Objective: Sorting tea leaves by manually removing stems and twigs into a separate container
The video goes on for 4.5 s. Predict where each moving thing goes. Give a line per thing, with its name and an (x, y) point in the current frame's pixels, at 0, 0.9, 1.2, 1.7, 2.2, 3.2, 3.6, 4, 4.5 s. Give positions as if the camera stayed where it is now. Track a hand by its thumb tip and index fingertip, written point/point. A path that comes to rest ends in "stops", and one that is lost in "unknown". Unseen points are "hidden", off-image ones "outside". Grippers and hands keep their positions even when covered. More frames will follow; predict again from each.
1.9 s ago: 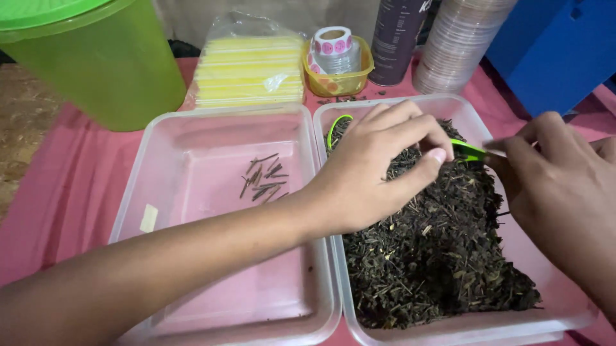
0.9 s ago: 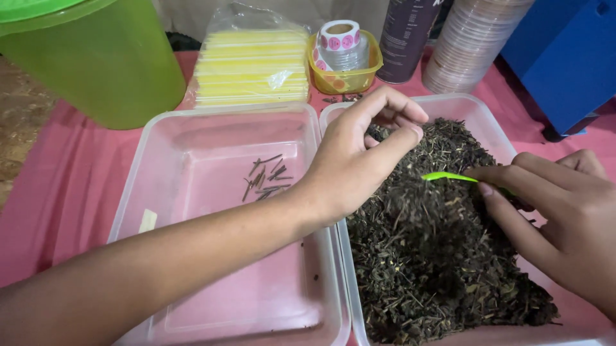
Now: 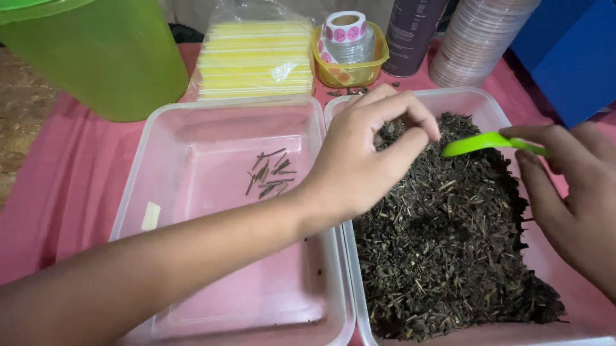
green plastic spoon: (489, 140) (467, 179) (469, 175) (484, 153) (492, 171) (495, 172) stops
thin brown tea stem: hidden hidden hidden (464, 201) (470, 191) (472, 206) (473, 205) (475, 208) (481, 212)
left hand: (424, 133)/(432, 140) (452, 205)/(414, 197) (404, 261)/(396, 235) (459, 205)/(441, 193) (464, 192)/(450, 183) (469, 207)/(465, 190) (470, 208)/(458, 195) (471, 216)/(463, 201) (471, 216)/(463, 201)
right hand: (525, 151)/(510, 128) (500, 185)/(475, 169) (507, 176)/(480, 164) (529, 157)/(502, 137) (533, 171)/(509, 138) (483, 223)/(480, 211) (488, 218)/(482, 210) (487, 217)/(483, 208) (491, 229)/(483, 209)

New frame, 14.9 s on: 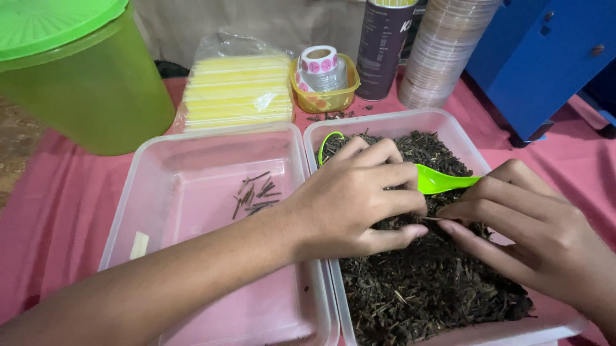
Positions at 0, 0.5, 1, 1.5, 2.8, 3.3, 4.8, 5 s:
left hand: (427, 232)/(419, 211) (421, 221)/(417, 209) (424, 222)/(417, 209) (427, 228)/(416, 209) (424, 225)/(415, 207) (423, 223)/(416, 213) (420, 219)/(413, 212) (422, 225)/(414, 210)
right hand: (447, 231)/(438, 216) (449, 234)/(439, 219) (449, 231)/(438, 216) (449, 234)/(440, 216) (448, 236)/(439, 220) (447, 234)/(439, 220) (449, 233)/(426, 209) (447, 236)/(433, 212)

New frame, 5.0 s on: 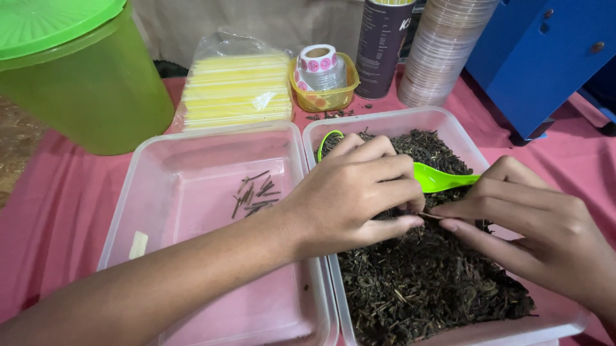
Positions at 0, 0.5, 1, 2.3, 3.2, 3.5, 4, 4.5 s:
left hand: (422, 223)/(413, 207) (430, 231)/(415, 213) (419, 219)/(410, 214) (423, 225)/(415, 212) (419, 227)/(416, 211) (418, 224)/(412, 212) (434, 236)/(432, 229) (431, 225)/(428, 216)
right hand: (447, 234)/(432, 210) (445, 240)/(435, 220) (443, 237)/(437, 218) (450, 240)/(428, 202) (447, 242)/(427, 212) (441, 245)/(431, 211) (446, 246)/(443, 235) (469, 189)/(455, 168)

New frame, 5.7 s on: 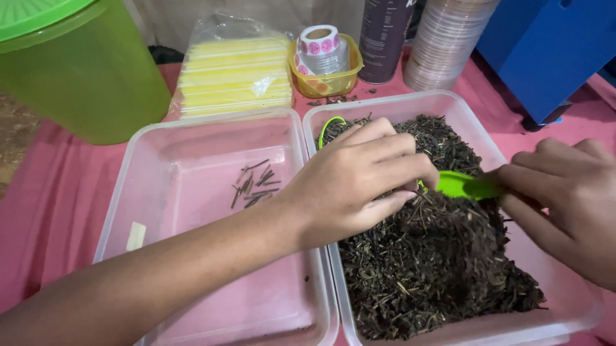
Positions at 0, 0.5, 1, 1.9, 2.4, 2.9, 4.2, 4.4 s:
green plastic spoon: (470, 186) (438, 188) (468, 211) (490, 241) (475, 217) (457, 208) (484, 173) (477, 169)
left hand: (414, 193)/(433, 185) (418, 176)/(424, 167) (408, 161)/(431, 145) (409, 169)/(423, 160) stops
right hand: (498, 194)/(492, 191) (480, 197)/(446, 178) (514, 200)/(466, 191) (502, 237)/(481, 228) (495, 221)/(467, 206) (471, 217)/(466, 201) (514, 194)/(501, 176) (508, 192)/(501, 185)

